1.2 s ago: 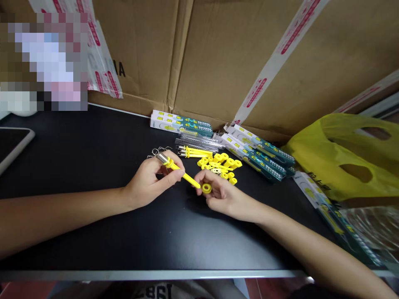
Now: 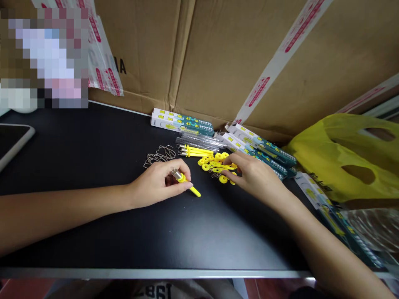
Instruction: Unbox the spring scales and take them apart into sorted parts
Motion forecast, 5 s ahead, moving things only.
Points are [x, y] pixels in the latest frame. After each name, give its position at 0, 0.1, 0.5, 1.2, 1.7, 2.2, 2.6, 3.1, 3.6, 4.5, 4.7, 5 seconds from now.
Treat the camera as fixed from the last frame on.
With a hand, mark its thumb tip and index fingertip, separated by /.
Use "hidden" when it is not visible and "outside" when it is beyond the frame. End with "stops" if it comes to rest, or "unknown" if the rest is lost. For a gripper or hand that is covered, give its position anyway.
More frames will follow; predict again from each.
yellow plunger rod with spring: [187, 184] [189, 185] [195, 172] [195, 149] hidden hidden hidden hidden hidden hidden hidden hidden
long white and teal spring scale box: [183, 118] [183, 118] [183, 118] [183, 118] [183, 118] [172, 113] [179, 96] [242, 159] [243, 171] [223, 187] [218, 186] [216, 184]
left hand: [191, 185]/[186, 181] [191, 186]/[187, 182] [189, 182]/[194, 164] [189, 208]/[196, 211] [189, 207]/[195, 209] [189, 207]/[194, 209] [188, 203]/[194, 205] [179, 161]/[183, 155] [184, 174]/[185, 166] [177, 184]/[194, 174] [178, 182]/[192, 182] [184, 186]/[189, 188]
right hand: [225, 171]/[225, 167] [219, 172]/[221, 172] [207, 176]/[204, 175] [205, 150]/[206, 148] [198, 130]/[196, 127] [195, 133]/[191, 122] [202, 120]/[199, 109] [245, 167]/[246, 155] [250, 173]/[247, 160] [242, 188]/[241, 168] [243, 187]/[241, 167] [243, 185]/[241, 167]

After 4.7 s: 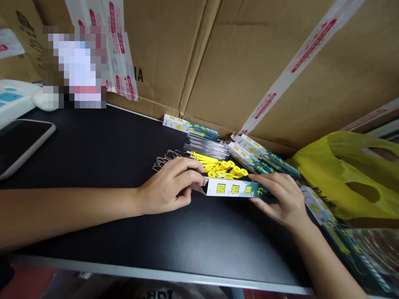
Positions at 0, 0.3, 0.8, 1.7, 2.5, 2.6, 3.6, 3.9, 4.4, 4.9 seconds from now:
long white and teal spring scale box: [237, 189] [236, 186] [238, 193] [279, 181] [296, 189] [307, 188] [320, 164] [322, 159] [270, 153] [259, 155]
clear and yellow tubular spring scale: hidden hidden hidden hidden [213, 194] [218, 194] [220, 187] [219, 188] [217, 198] [215, 196]
small yellow adjustment knob: hidden hidden hidden hidden hidden hidden [264, 184] [263, 183] [258, 198] [254, 195]
left hand: [187, 185]/[201, 185] [193, 190]/[198, 192] [196, 182]/[200, 190] [196, 185]/[198, 186] [196, 189]/[193, 191] [194, 185]/[186, 187] [200, 198]/[203, 189] [200, 198]/[203, 189] [199, 204]/[202, 196] [198, 202]/[202, 193]
right hand: [249, 195]/[248, 176] [249, 193]/[248, 175] [250, 203]/[255, 190] [360, 197]/[323, 174] outside/[328, 166] outside/[343, 157] unknown

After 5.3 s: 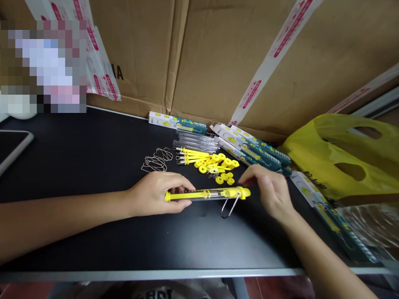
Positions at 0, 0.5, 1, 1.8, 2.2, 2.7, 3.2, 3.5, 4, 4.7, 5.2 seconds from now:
clear and yellow tubular spring scale: [207, 195] [203, 192] [196, 190] [190, 195] [192, 196] [192, 194] [190, 191] [191, 193] stops
small yellow adjustment knob: [247, 193] hidden hidden [217, 195] [213, 199] [215, 195] [214, 192] [214, 195] [214, 194] [213, 195] [212, 197]
left hand: [188, 201]/[193, 191] [185, 202]/[192, 190] [188, 204]/[203, 171] [184, 198]/[202, 179] [186, 198]/[191, 190] [186, 199]/[191, 185] [184, 197]/[190, 183] [186, 197]/[195, 182] stops
right hand: [258, 173]/[243, 183] [239, 174]/[238, 192] [224, 173]/[219, 184] [216, 194]/[215, 196] [210, 197]/[213, 199] [214, 202]/[212, 198] [212, 195]/[213, 198] [217, 196]/[219, 206] [213, 190]/[214, 206] [210, 199]/[214, 199] [212, 200]/[212, 199]

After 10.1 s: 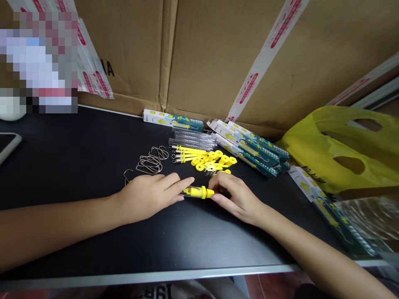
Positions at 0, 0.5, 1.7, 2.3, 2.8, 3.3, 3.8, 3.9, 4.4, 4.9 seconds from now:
small yellow adjustment knob: [211, 193] [211, 193] [212, 195] [211, 193] [212, 193] [213, 191] [239, 170] [238, 171] [235, 171] [232, 172]
left hand: [181, 196]/[192, 180] [181, 195]/[191, 181] [182, 197]/[192, 180] [181, 195]/[191, 179] [181, 195]/[192, 179] [181, 195]/[191, 179] [182, 194]/[187, 181] [181, 194]/[182, 184] [181, 192]/[185, 185] [180, 190]/[193, 180]
right hand: [208, 197]/[213, 195] [208, 205]/[212, 192] [210, 201]/[211, 197] [211, 191]/[215, 198] [211, 199]/[214, 193] [211, 198]/[212, 189] [238, 171]/[238, 171] [239, 172]/[238, 170] [229, 170]/[234, 173] [198, 204]/[196, 203]

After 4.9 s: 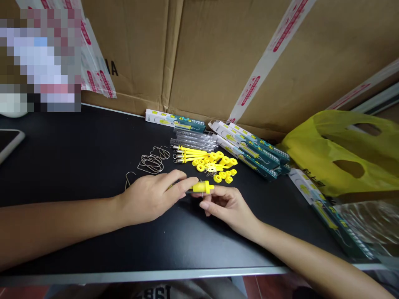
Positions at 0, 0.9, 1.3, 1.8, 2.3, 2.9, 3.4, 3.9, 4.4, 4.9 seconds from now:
clear and yellow tubular spring scale: [192, 189] [191, 196] [189, 202] [187, 206] [188, 205] [188, 205] [186, 205] [188, 211] [185, 204] [184, 192]
left hand: [181, 190]/[194, 180] [186, 200]/[191, 186] [188, 205]/[188, 192] [191, 210]/[178, 201] [194, 213]/[175, 204] [193, 210]/[177, 201] [191, 211]/[176, 202] [193, 216]/[179, 206] [193, 210]/[176, 200] [186, 195]/[175, 189]
right hand: [199, 204]/[197, 202] [198, 209]/[199, 210] [204, 208]/[201, 203] [199, 206]/[188, 202] [200, 204]/[189, 203] [199, 200]/[190, 201] [199, 202]/[187, 201] [201, 208]/[189, 206] [196, 200]/[190, 200] [193, 206]/[197, 197]

